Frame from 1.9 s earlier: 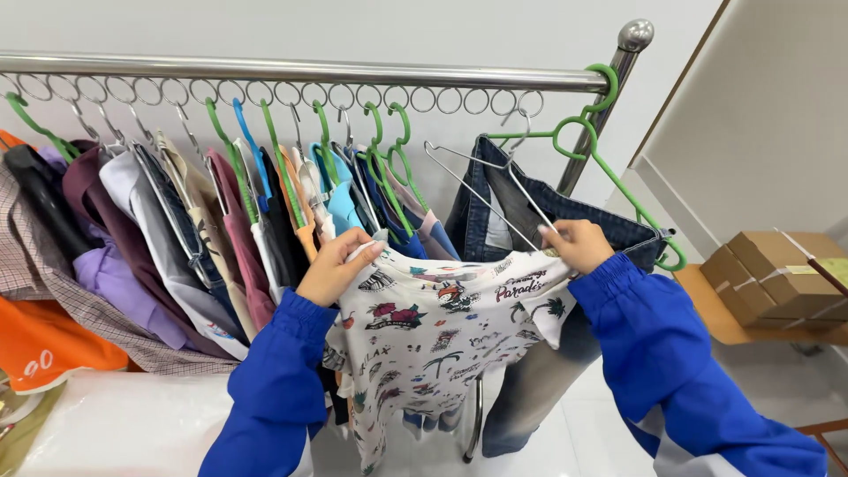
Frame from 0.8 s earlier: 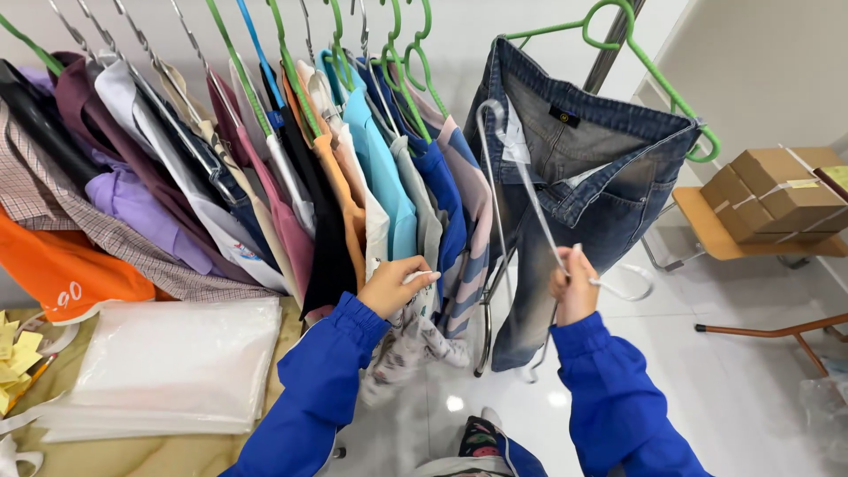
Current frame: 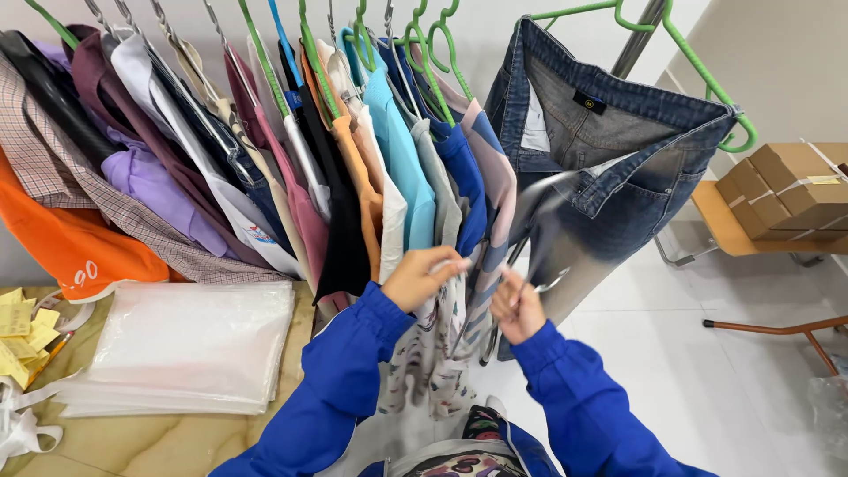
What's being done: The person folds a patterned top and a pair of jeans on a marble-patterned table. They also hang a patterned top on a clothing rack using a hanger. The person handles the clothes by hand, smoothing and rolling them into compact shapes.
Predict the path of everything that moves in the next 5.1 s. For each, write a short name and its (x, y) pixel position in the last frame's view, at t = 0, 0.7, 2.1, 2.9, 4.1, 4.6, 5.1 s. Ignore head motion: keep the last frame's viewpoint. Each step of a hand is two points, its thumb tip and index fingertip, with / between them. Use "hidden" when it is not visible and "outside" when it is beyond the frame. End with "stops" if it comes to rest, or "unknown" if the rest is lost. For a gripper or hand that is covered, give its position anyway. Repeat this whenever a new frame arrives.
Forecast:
white patterned T-shirt: (427, 351) (463, 309) (460, 350) (559, 339) (577, 255) (511, 228) (492, 127)
silver wire hanger: (514, 258) (548, 253) (486, 289) (595, 271) (583, 162) (535, 99) (511, 31)
left hand: (465, 265)/(468, 266) (380, 256)/(381, 257) (404, 287)/(402, 280) (480, 265)/(486, 257) (452, 214)/(423, 211) (462, 184)/(451, 166) (495, 184)/(486, 175)
right hand: (506, 268)/(513, 306) (569, 224)/(572, 223) (573, 338)/(566, 313) (666, 312)/(673, 307) (619, 175)/(619, 178) (557, 194)/(549, 173) (515, 136)/(515, 113)

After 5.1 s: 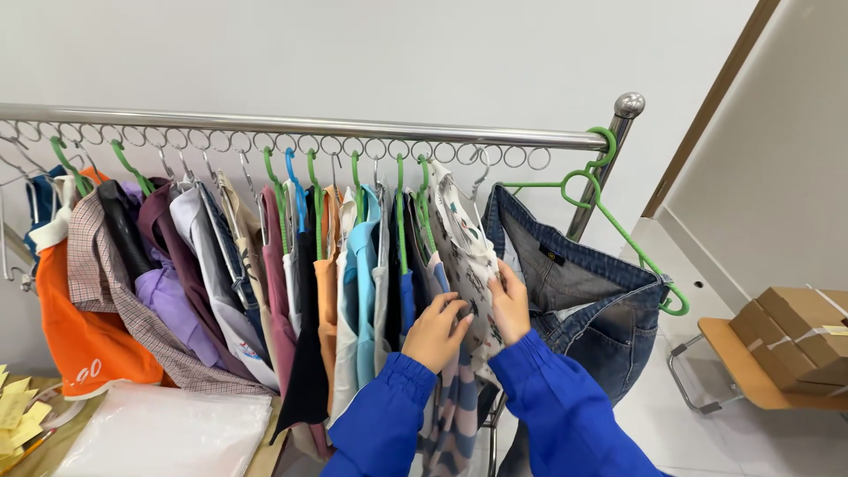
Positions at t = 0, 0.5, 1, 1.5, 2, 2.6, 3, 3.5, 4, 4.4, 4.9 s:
white patterned T-shirt: (470, 265) (459, 247) (467, 273) (490, 305) (506, 313) hidden hidden hidden hidden hidden hidden
left hand: (470, 317)/(465, 307) (466, 320)/(462, 313) (447, 320)/(440, 302) (435, 359)/(437, 351) (373, 434)/(379, 425) outside outside outside outside outside outside
right hand: (490, 275)/(492, 255) (478, 268)/(478, 250) (479, 301)/(479, 284) (511, 340)/(519, 321) (529, 381)/(550, 366) outside outside outside outside outside outside

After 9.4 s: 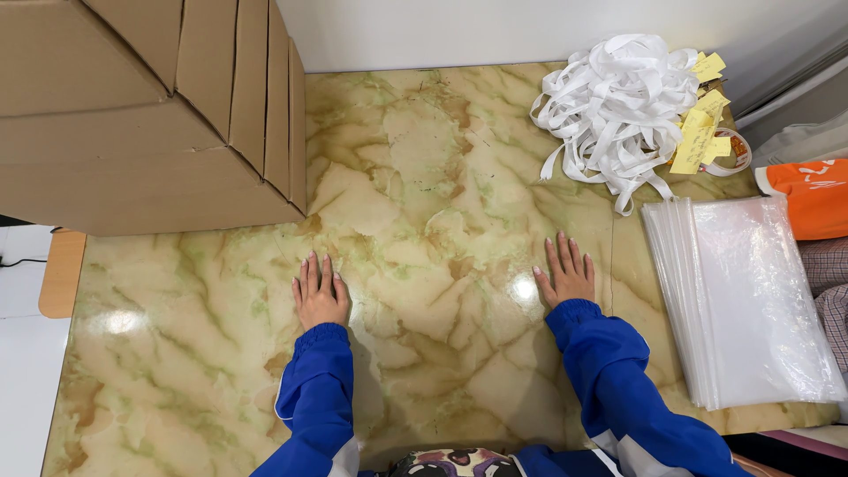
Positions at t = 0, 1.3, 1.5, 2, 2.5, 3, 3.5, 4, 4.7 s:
left hand: (336, 277)/(328, 255) (338, 274)/(330, 252) (342, 274)/(329, 253) (460, 313)/(468, 293) outside outside outside outside outside
right hand: (534, 270)/(545, 239) (560, 292)/(565, 267) (550, 342)/(557, 319) outside outside outside outside unknown

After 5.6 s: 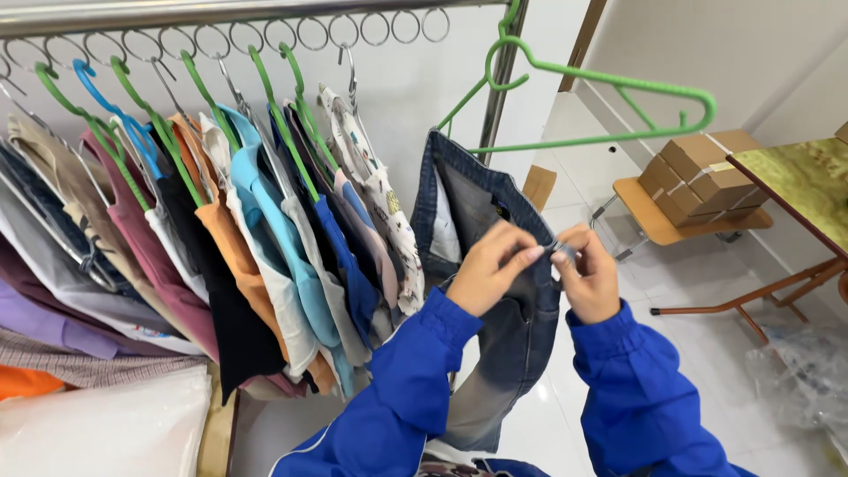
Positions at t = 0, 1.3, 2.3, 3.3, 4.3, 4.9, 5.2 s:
faded blue jeans: (497, 291) (510, 321) (499, 307) (584, 312) (492, 459) (483, 476) outside
left hand: (540, 250)/(537, 250) (475, 202)/(459, 199) (453, 172)/(453, 179) (500, 244)/(482, 268) outside outside outside
right hand: (556, 249)/(565, 255) (556, 254)/(554, 260) (548, 203)/(544, 216) (767, 231)/(742, 249) (580, 363)/(572, 378) (543, 399)/(539, 417) (531, 411)/(529, 431)

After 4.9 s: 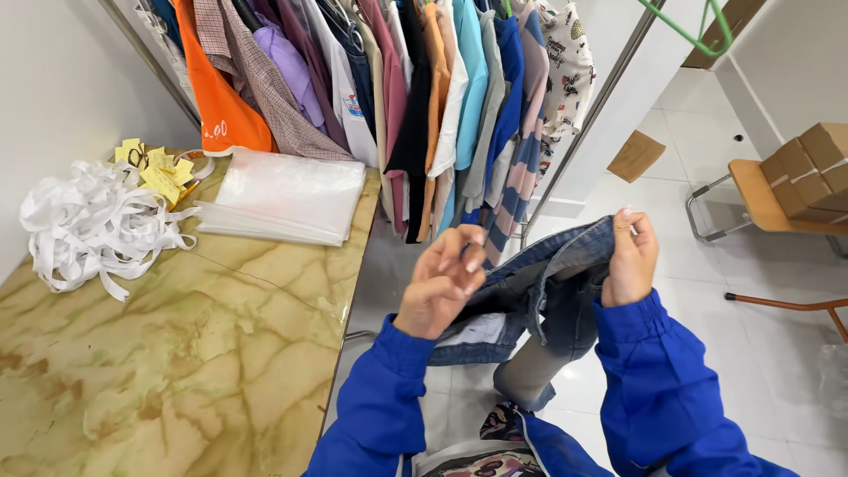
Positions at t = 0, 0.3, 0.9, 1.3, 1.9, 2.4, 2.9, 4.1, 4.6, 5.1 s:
faded blue jeans: (543, 305) (540, 307) (537, 313) (538, 311) (543, 311) (534, 312) (484, 308) (515, 300) (551, 312) (537, 305)
left hand: (461, 298)/(436, 267) (493, 300)/(467, 274) (488, 293)/(464, 280) (486, 295)/(483, 289) (415, 318)/(424, 298) (428, 260)/(406, 261) (416, 236)/(388, 238) (407, 273)/(412, 233) (491, 278)/(481, 282) (484, 259)/(500, 252)
right hand: (633, 211)/(624, 228) (622, 213)/(614, 231) (622, 212)/(613, 230) (616, 214)/(607, 231) (665, 207)/(649, 225) (716, 218)/(704, 237) (646, 311)/(628, 277) (598, 220)/(599, 217) (646, 238)/(645, 233) (642, 225)/(636, 214)

